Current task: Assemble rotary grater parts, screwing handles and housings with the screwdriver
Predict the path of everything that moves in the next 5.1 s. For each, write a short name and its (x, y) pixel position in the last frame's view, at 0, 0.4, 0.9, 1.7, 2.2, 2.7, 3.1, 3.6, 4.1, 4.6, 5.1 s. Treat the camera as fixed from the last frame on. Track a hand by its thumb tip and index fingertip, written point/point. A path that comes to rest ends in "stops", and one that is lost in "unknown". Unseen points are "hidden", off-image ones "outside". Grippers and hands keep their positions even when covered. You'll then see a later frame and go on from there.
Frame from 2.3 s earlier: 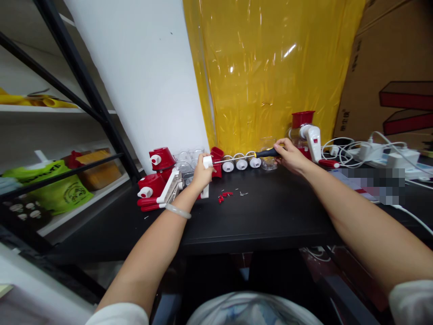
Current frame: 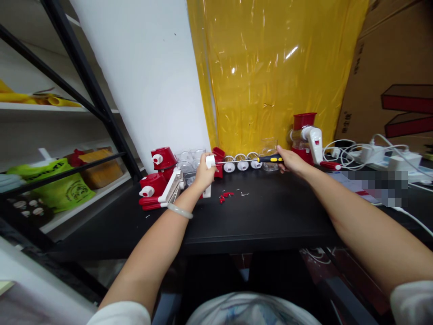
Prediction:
black and yellow screwdriver: (261, 160) (260, 156) (262, 156) (267, 151) (268, 150) (265, 151) (265, 151) (266, 151) (265, 153) (264, 153) (266, 158)
white crank handle with red grip: (208, 176) (208, 177) (209, 173) (204, 172) (207, 173) (206, 173) (206, 173) (208, 173) (211, 172) (210, 173) (216, 181)
left hand: (215, 171)/(213, 156) (214, 171)/(212, 157) (215, 166)/(208, 150) (218, 160)/(206, 156) (218, 162)/(207, 156) unknown
right hand: (274, 145)/(275, 157) (273, 150)/(277, 148) (275, 143)/(276, 155) (289, 134)/(284, 142) (295, 131)/(288, 140) (286, 136)/(287, 140) (286, 136)/(283, 141) (283, 142)/(287, 138) (280, 140)/(282, 148) (278, 144)/(282, 146) (282, 142)/(282, 152)

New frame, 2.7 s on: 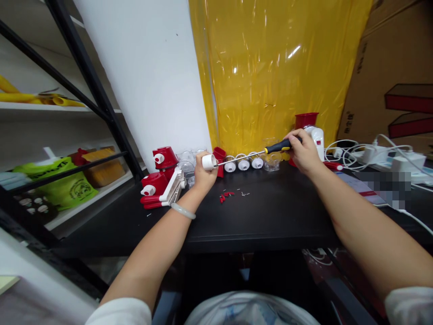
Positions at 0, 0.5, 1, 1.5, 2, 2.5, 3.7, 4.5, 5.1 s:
black and yellow screwdriver: (267, 151) (266, 151) (267, 151) (267, 153) (265, 152) (268, 158) (266, 160) stops
white crank handle with red grip: (207, 172) (207, 172) (209, 172) (212, 171) (211, 172) (217, 180) (216, 183) stops
right hand: (288, 135)/(288, 140) (287, 135)/(284, 141) (284, 142)/(288, 137) (282, 139)/(283, 148) (279, 143)/(284, 145) (284, 141)/(283, 151) (277, 147)/(282, 153) (275, 149)/(280, 153) (280, 145)/(279, 155)

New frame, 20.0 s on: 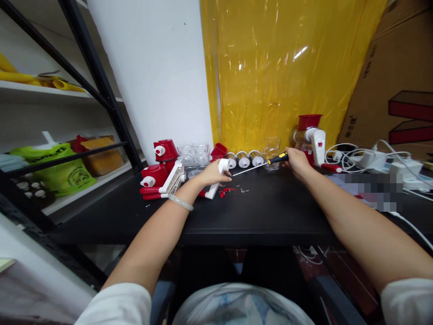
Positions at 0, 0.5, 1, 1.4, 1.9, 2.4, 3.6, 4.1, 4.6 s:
black and yellow screwdriver: (269, 162) (269, 161) (270, 161) (266, 164) (260, 170) (260, 174) stops
white crank handle with red grip: (217, 181) (217, 181) (218, 182) (216, 184) (211, 175) (216, 174) (216, 164) (201, 165) hidden
thin white handle cover strip: hidden hidden hidden hidden hidden hidden (222, 166) (222, 175) (215, 174)
left hand: (232, 180)/(229, 167) (232, 180)/(229, 169) (230, 183)/(229, 174) (228, 186)/(228, 178) (223, 149)/(222, 163) (219, 146)/(224, 158) (224, 151)/(222, 151) (211, 145)/(208, 153) unknown
right hand: (284, 149)/(285, 155) (284, 149)/(284, 154) (286, 148)/(287, 153) (282, 152)/(282, 158) (269, 169)/(271, 166) (266, 175)/(267, 171) (222, 153)/(227, 160) (228, 160)/(230, 163) (221, 161)/(219, 165)

